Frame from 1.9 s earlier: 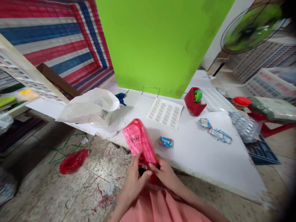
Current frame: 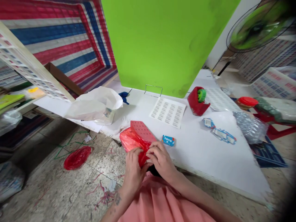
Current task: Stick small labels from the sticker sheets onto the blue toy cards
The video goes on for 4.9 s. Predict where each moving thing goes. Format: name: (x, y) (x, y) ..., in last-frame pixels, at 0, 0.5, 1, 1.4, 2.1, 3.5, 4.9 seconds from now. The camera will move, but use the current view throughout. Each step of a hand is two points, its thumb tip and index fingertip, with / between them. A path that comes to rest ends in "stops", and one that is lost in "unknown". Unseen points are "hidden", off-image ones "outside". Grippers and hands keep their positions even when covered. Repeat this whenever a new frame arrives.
red plastic bag: (137, 141) (139, 141) (135, 136) (134, 136) (135, 132) (130, 124) (140, 120)
stack of small-label sticker sheets: (138, 135) (138, 135) (134, 132) (137, 135) (141, 137) (133, 117) (148, 107)
left hand: (145, 159)/(143, 152) (140, 154)/(144, 152) (135, 154)/(132, 142) (146, 156)/(152, 150) (131, 147)/(135, 137) (125, 115)/(126, 115) (123, 122)/(124, 117)
right hand: (149, 153)/(146, 155) (153, 155)/(143, 151) (157, 136)/(154, 135) (155, 133)/(155, 134) (162, 137)/(152, 132) (144, 119)/(142, 113) (168, 107)/(169, 112)

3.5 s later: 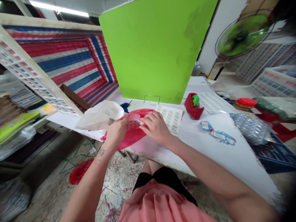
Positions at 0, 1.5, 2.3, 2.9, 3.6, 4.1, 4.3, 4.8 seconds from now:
red plastic bag: (130, 131) (140, 127) (142, 124) (141, 128) (144, 127) (143, 131) (145, 134) (142, 134)
stack of small-label sticker sheets: (133, 125) (146, 115) (148, 105) (143, 108) (152, 107) (152, 107) (152, 108) (156, 99)
small white label: (141, 123) hidden hidden hidden hidden (148, 124) (148, 125) (147, 127)
left hand: (125, 123)/(127, 123) (125, 130)/(126, 125) (145, 135)/(150, 131) (150, 131)/(150, 124) (141, 134)/(143, 133) (141, 139)/(140, 134) (146, 138)/(140, 123) (137, 134)/(137, 130)
right hand: (141, 125)/(140, 120) (162, 114)/(164, 118) (162, 112)/(160, 114) (158, 114)/(162, 121) (164, 112)/(162, 117) unknown

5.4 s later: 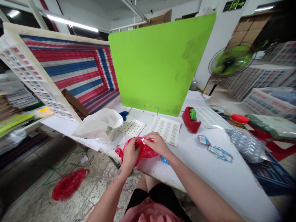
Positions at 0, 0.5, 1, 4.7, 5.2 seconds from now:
red plastic bag: (140, 150) (141, 151) (135, 147) outside outside
small white label: (144, 141) (156, 139) (163, 134) hidden hidden
left hand: (138, 146)/(140, 140) (137, 146)/(142, 143) (132, 145)/(135, 142) unknown
right hand: (145, 140)/(145, 142) (150, 139)/(150, 141) (162, 133)/(162, 137) unknown

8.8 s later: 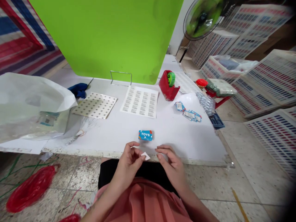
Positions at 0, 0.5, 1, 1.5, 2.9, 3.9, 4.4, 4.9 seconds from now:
small white label: (146, 156) (147, 159) (147, 158) (147, 159) (148, 136) (148, 136) (149, 135) (169, 139)
blue TOYS card: (146, 135) (146, 135) (146, 135) (146, 135) (146, 136) (146, 136) (145, 135) (166, 138)
left hand: (145, 155)/(139, 145) (146, 158)/(147, 145) (146, 157)/(146, 146) (147, 158)/(146, 146) (146, 141)/(147, 129) (147, 136)/(146, 128) (146, 140)/(141, 126) (137, 149)/(137, 141)
right hand: (159, 155)/(155, 152) (150, 156)/(149, 157) (150, 156)/(150, 159) (151, 155)/(149, 155) (150, 132)/(150, 135) (150, 132)/(151, 135) (153, 132)/(152, 133) (168, 136)/(169, 133)

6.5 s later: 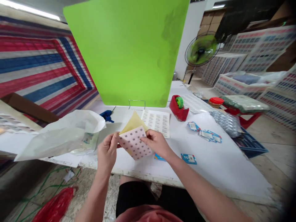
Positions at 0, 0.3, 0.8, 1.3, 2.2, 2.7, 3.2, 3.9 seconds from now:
stack of small-label sticker sheets: (133, 124) (129, 123) (123, 113) (119, 102) (120, 106) (123, 133) (133, 136) (133, 136)
creased sticker sheet with yellow gap: (136, 143) (131, 131) (123, 119) (123, 124) (131, 123) (151, 142) (172, 194) (179, 198)
left hand: (117, 133)/(121, 133) (109, 134)/(110, 129) (114, 122)/(114, 120) (108, 115)/(107, 113) (110, 119)/(112, 120) (112, 127)/(112, 122) (157, 176)/(153, 167) (158, 169)/(157, 167)
right hand: (142, 138)/(144, 138) (133, 120)/(138, 122) (121, 105)/(121, 110) (126, 95)/(125, 87) (134, 104)/(138, 105) (149, 120)/(150, 120) (178, 173)/(170, 167) (178, 173)/(170, 167)

